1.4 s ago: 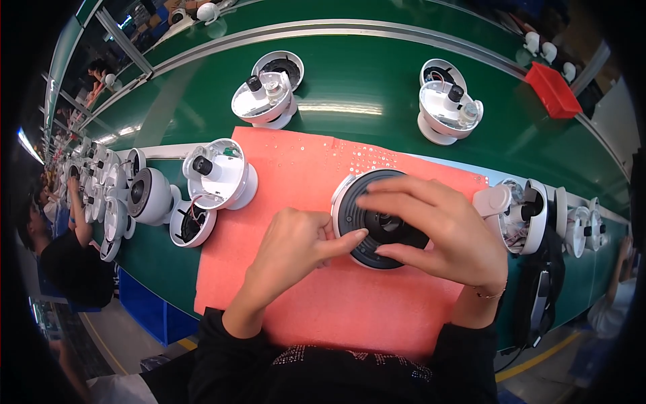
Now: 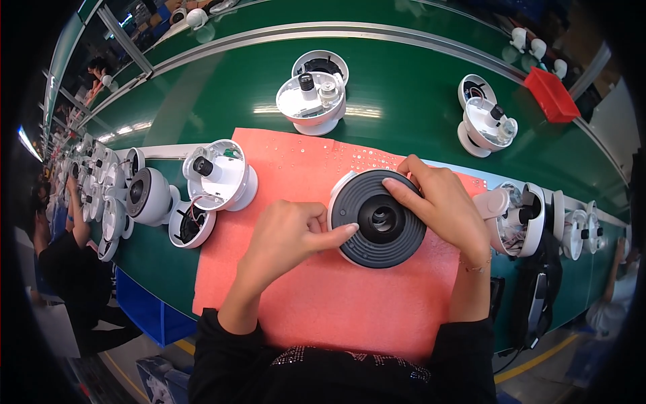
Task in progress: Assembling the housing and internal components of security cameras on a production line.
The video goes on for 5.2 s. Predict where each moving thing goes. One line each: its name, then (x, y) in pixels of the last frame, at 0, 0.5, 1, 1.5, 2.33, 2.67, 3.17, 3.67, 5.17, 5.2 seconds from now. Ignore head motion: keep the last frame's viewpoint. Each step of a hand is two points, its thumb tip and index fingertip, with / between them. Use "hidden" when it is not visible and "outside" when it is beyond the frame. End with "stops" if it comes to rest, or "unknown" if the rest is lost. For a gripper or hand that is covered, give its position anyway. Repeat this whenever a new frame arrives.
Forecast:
white dome camera with black face: (378, 218) (386, 228) (379, 224) (376, 224) (372, 220) (373, 219) (370, 219) stops
left hand: (351, 229)/(317, 238) (346, 280)/(346, 244) (345, 245)/(336, 228) (351, 257)/(323, 242) (354, 240)/(315, 241) (355, 235)/(316, 239) (351, 236)/(313, 241) (350, 234)/(310, 241) stops
right hand: (390, 181)/(407, 181) (415, 215)/(424, 191) (395, 201)/(406, 195) (394, 218)/(407, 190) (383, 182)/(387, 175) (380, 180)/(388, 174) (370, 212)/(388, 173) (376, 223)/(386, 184) (382, 213)/(379, 198) (384, 212)/(381, 197)

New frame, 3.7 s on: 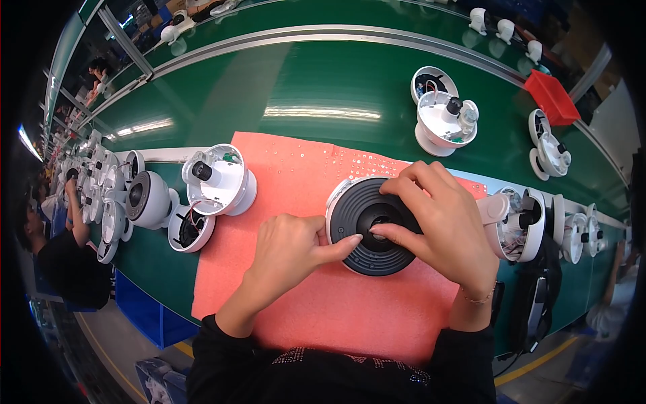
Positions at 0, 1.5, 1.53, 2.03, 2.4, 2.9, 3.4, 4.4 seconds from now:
right hand: (385, 231)/(394, 192) (391, 221)/(388, 206) (392, 220)/(390, 204) (405, 195)/(413, 178) (383, 197)/(397, 180) (384, 193)/(396, 179) (383, 192)/(395, 179) (381, 222)/(394, 173)

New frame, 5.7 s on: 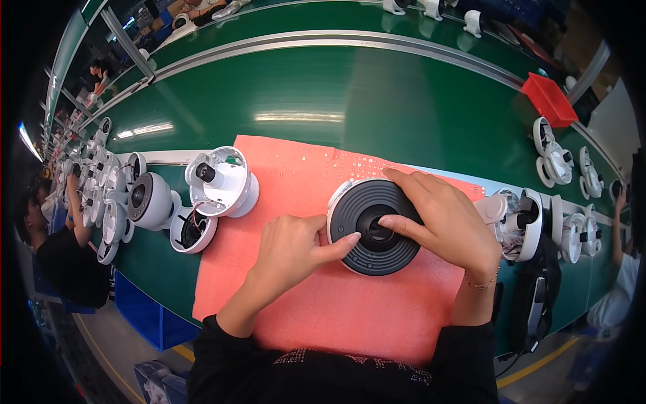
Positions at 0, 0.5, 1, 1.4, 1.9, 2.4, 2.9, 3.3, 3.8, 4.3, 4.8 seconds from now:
left hand: (355, 240)/(318, 245) (355, 240)/(319, 244) (356, 240)/(320, 245) (357, 240)/(320, 245) (361, 240)/(323, 245) (358, 240)/(322, 247) (358, 223)/(322, 243) (353, 206)/(325, 234) (344, 214)/(319, 236) (357, 225)/(322, 245) (355, 222)/(322, 243)
right hand: (382, 222)/(398, 174) (383, 222)/(399, 174) (384, 221)/(400, 175) (383, 219)/(398, 173) (388, 221)/(401, 175) (390, 254)/(378, 222) (390, 238)/(391, 185) (403, 185)/(399, 163) (399, 184)/(392, 168) (402, 197)/(397, 170) (398, 189)/(392, 168)

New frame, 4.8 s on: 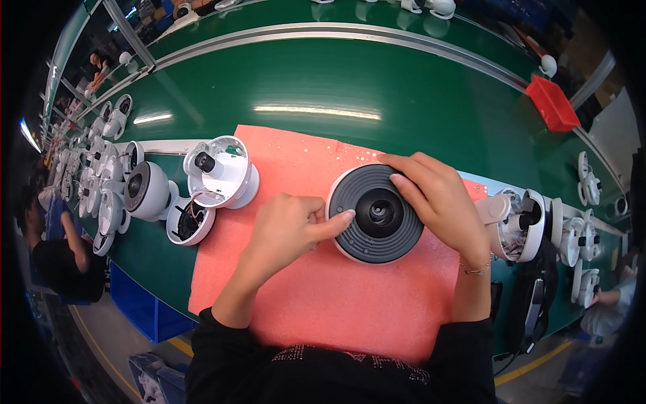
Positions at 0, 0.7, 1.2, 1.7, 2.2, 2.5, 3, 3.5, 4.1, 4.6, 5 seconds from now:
white dome camera with black face: (376, 213) (372, 211) (372, 208) (371, 217) (359, 201) (361, 208) (354, 209) (416, 226) (416, 209) (405, 190) (322, 158)
left hand: (351, 214)/(317, 234) (348, 211)/(313, 232) (354, 224)/(318, 238) (371, 272)/(329, 257) (354, 228)/(325, 247) (355, 228)/(322, 248) (350, 224)/(313, 244) (331, 212)/(308, 238) (333, 216)/(326, 187) (373, 222)/(349, 163) (334, 174)/(327, 142)
right hand: (394, 182)/(388, 162) (401, 174)/(388, 159) (402, 175)/(390, 160) (426, 226)/(419, 179) (394, 176)/(387, 168) (393, 235)/(384, 197) (387, 180)/(393, 173) (386, 177)/(396, 183) (370, 178)/(388, 154) (386, 180)/(398, 147) (372, 187)/(388, 126)

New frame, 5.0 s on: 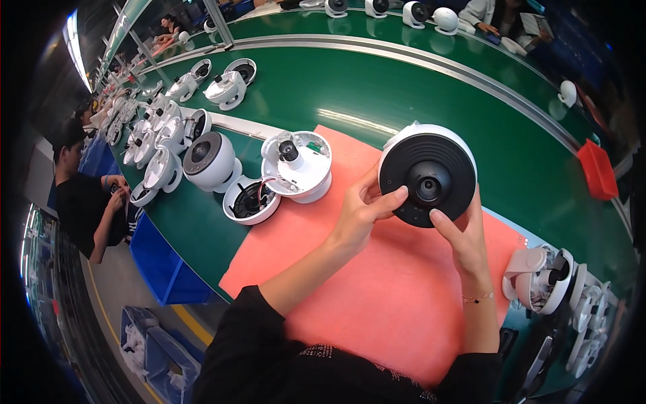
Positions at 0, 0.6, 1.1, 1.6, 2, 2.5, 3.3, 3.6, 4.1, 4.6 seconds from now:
white dome camera with black face: (427, 176) (436, 181) (477, 165) (509, 167) (460, 201) stops
white camera base with lens module: (297, 166) (297, 166) (297, 166) (296, 162) (307, 168) (323, 173) (320, 187) stops
white camera cover with black faceplate: (251, 200) (251, 200) (251, 200) (251, 200) (261, 211) (277, 223) (279, 253) (293, 248) (297, 245) (293, 242)
left hand: (406, 192)/(402, 162) (380, 201)/(396, 175) (385, 179)/(399, 169) (303, 173)/(308, 169) (337, 186)/(313, 173) (366, 195)/(338, 173) (284, 269)/(316, 257) (263, 247)/(294, 231) (261, 257)/(293, 243) (252, 253)/(285, 238)
right hand: (435, 212)/(458, 161) (414, 231)/(470, 162) (492, 178)/(490, 172) (522, 173)/(513, 177) (420, 199)/(460, 156) (270, 265)/(247, 243) (303, 293)/(279, 269) (300, 294)/(270, 266) (293, 289)/(270, 258) (295, 294)/(264, 267)

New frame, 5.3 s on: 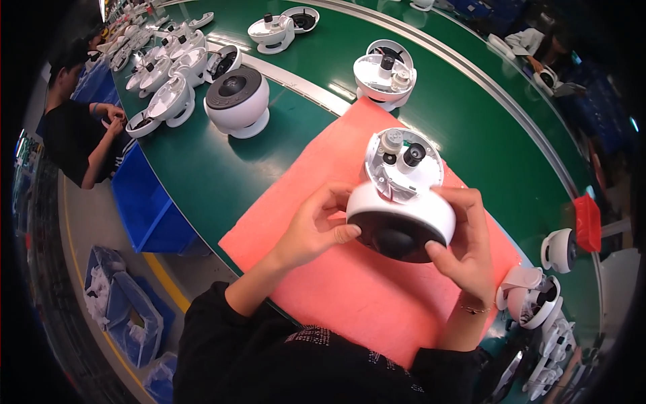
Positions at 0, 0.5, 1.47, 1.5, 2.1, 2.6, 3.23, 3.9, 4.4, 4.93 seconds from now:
white camera base with lens module: (404, 164) (404, 164) (404, 164) (404, 164) (380, 163) (384, 217) (383, 206) (382, 191) (354, 220) (354, 222)
white camera cover with black faceplate: (400, 224) (394, 233) (382, 195) (385, 194) (433, 167) (410, 257) (406, 242) (394, 232) stops
left hand: (359, 234)/(359, 190) (360, 250)/(357, 207) (355, 221)/(346, 190) (354, 218)/(345, 188) (393, 180)/(371, 138) (358, 236)/(377, 195) (356, 262)/(354, 236) (359, 235)/(331, 226) (369, 230)/(324, 232) (368, 230)/(321, 226)
right hand: (425, 248)/(437, 190) (413, 254)/(421, 216) (405, 241)/(430, 173) (402, 241)/(430, 172) (459, 191)/(447, 163) (445, 275)/(450, 234) (440, 260)/(447, 230) (427, 213)/(436, 229) (411, 216)/(434, 205) (393, 252)/(392, 217)

